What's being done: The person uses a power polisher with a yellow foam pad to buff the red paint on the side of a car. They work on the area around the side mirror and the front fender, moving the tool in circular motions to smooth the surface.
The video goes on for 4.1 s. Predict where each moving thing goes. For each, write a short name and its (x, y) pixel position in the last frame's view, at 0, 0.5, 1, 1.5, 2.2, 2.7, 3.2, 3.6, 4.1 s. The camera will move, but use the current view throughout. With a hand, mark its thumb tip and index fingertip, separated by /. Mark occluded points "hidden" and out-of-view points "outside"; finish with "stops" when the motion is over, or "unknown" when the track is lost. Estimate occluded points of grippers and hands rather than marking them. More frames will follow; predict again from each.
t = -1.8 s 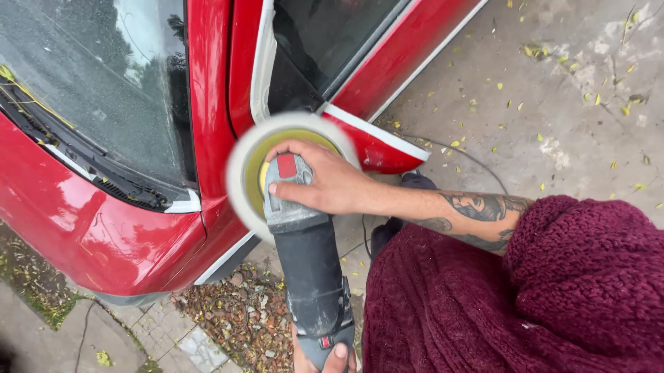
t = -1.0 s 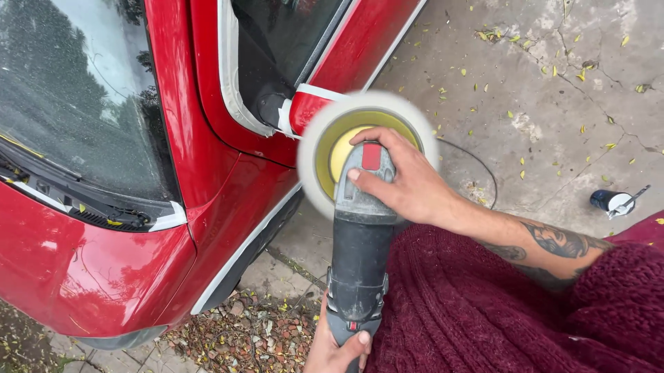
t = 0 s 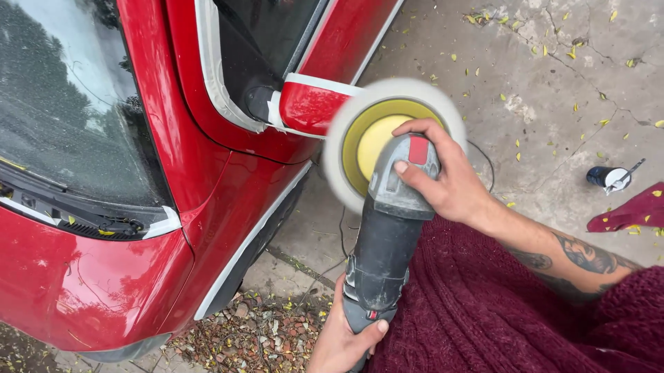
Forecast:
power polisher with yellow pad: (398, 199) (277, 222) (359, 210) (325, 221) (391, 200) (356, 206) (350, 221) (444, 210) (321, 204)
left hand: (386, 323)/(357, 268) (320, 336)/(306, 303) (360, 326)/(319, 276) (337, 322)/(312, 286) (394, 301)/(369, 261) (373, 306)/(352, 260) (381, 303)/(360, 266) (438, 318)/(403, 265) (372, 302)/(366, 282)
right hand: (399, 169)/(401, 136) (253, 205)/(248, 165) (380, 199)/(369, 160) (326, 217)/(324, 173) (390, 189)/(390, 151) (340, 196)/(338, 158) (334, 222)/(325, 187) (465, 191)/(457, 151) (289, 176)/(283, 147)

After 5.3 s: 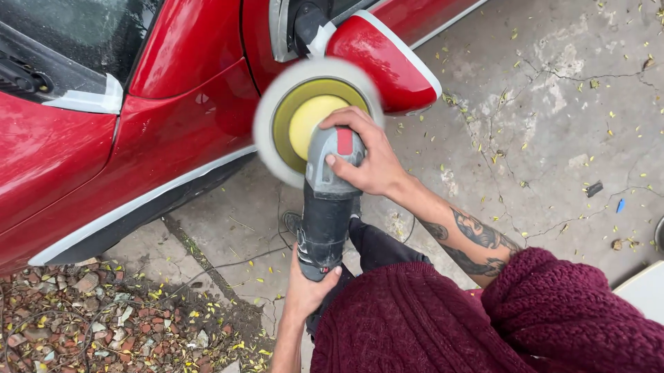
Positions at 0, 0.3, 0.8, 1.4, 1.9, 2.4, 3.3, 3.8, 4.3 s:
power polisher with yellow pad: (328, 171) (374, 185) (272, 134) (364, 175) (267, 138) (379, 185) (316, 192) (271, 170) (398, 211)
left hand: (338, 267)/(314, 239) (362, 280)/(340, 246) (288, 275)/(268, 257) (329, 305)/(313, 254) (285, 276)/(278, 269) (331, 313)/(316, 263) (300, 328)/(270, 282) (264, 317)/(239, 282) (344, 325)/(327, 272)
right hand: (332, 159)/(327, 127) (383, 175)/(383, 144) (266, 85)/(264, 61) (380, 142)/(386, 112) (264, 95)/(260, 63) (399, 153)/(402, 130) (344, 161)/(347, 122) (306, 138)/(307, 96) (424, 193)/(432, 163)

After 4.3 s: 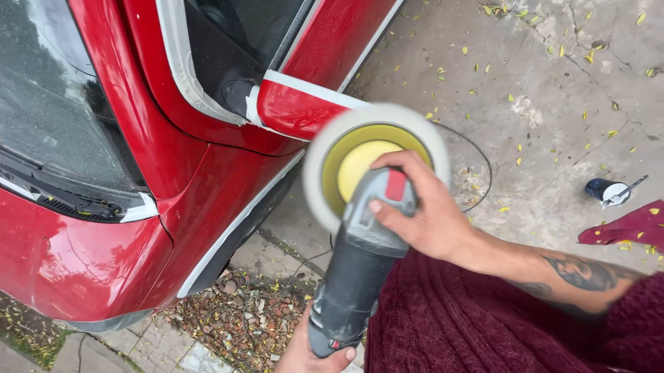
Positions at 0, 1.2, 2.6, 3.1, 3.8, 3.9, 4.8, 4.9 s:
power polisher with yellow pad: (371, 223) (368, 193) (314, 149) (343, 143) (338, 133) (341, 121) (284, 87) (286, 80)
left hand: (350, 348)/(334, 291) (433, 253)/(399, 226) (396, 198)/(381, 174) (418, 199)/(406, 167) (414, 166)/(383, 147) (421, 157)/(386, 139) (346, 133)/(293, 141) (341, 134)/(289, 143)
right hand: (372, 209)/(375, 170) (337, 222)/(329, 204) (280, 179)/(272, 173) (306, 182)/(300, 179) (290, 182)/(284, 180) (296, 178)/(291, 175) (308, 143)/(296, 120) (314, 136)/(301, 110)

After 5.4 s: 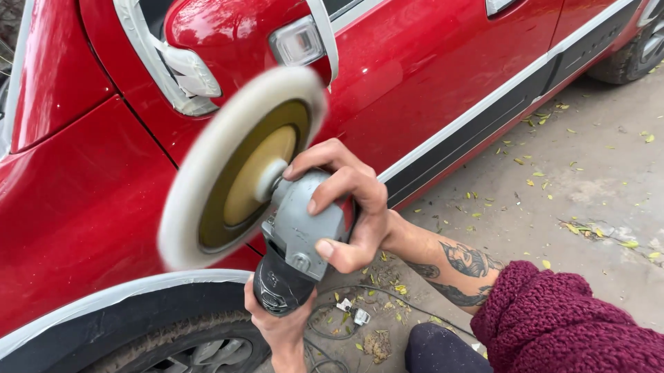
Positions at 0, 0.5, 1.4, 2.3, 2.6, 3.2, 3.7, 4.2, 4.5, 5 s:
power polisher with yellow pad: (285, 205) (247, 211) (279, 192) (276, 195) (232, 207) (341, 168) (334, 166) (362, 164) (313, 161) (358, 146)
left hand: (312, 286)/(247, 279) (270, 287)/(207, 279) (276, 261)/(220, 258) (285, 278)/(220, 265) (288, 282)/(225, 276) (389, 240)/(337, 221) (404, 237)/(348, 222) (409, 236)/(351, 220) (395, 228)/(343, 218) (413, 229)/(362, 202)
right hand: (323, 242)/(317, 201) (280, 250)/(275, 213) (320, 217)/(303, 182) (318, 249)/(304, 200) (261, 258)/(243, 215) (331, 204)/(327, 176) (320, 196)/(314, 170) (343, 202)/(342, 174) (299, 193)/(297, 166) (347, 157)/(346, 139)

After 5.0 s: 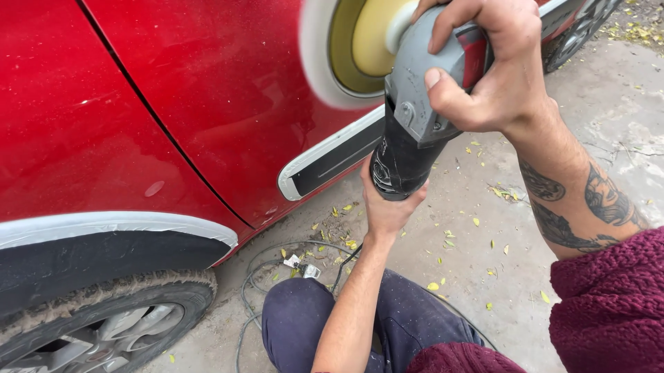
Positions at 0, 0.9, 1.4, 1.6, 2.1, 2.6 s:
power polisher with yellow pad: (413, 78) (389, 79) (331, 72) (351, 68) (359, 67) (333, 81)
left hand: (426, 183)/(373, 150) (418, 188)/(364, 156) (394, 167)/(338, 149) (399, 171)/(344, 149) (405, 178)/(349, 149) (391, 193)/(333, 164)
right hand: (439, 77)/(447, 54) (398, 56)/(411, 35) (315, 33)/(327, 10) (361, 39)/(368, 8) (346, 33)/(373, 5) (295, 86)/(314, 44)

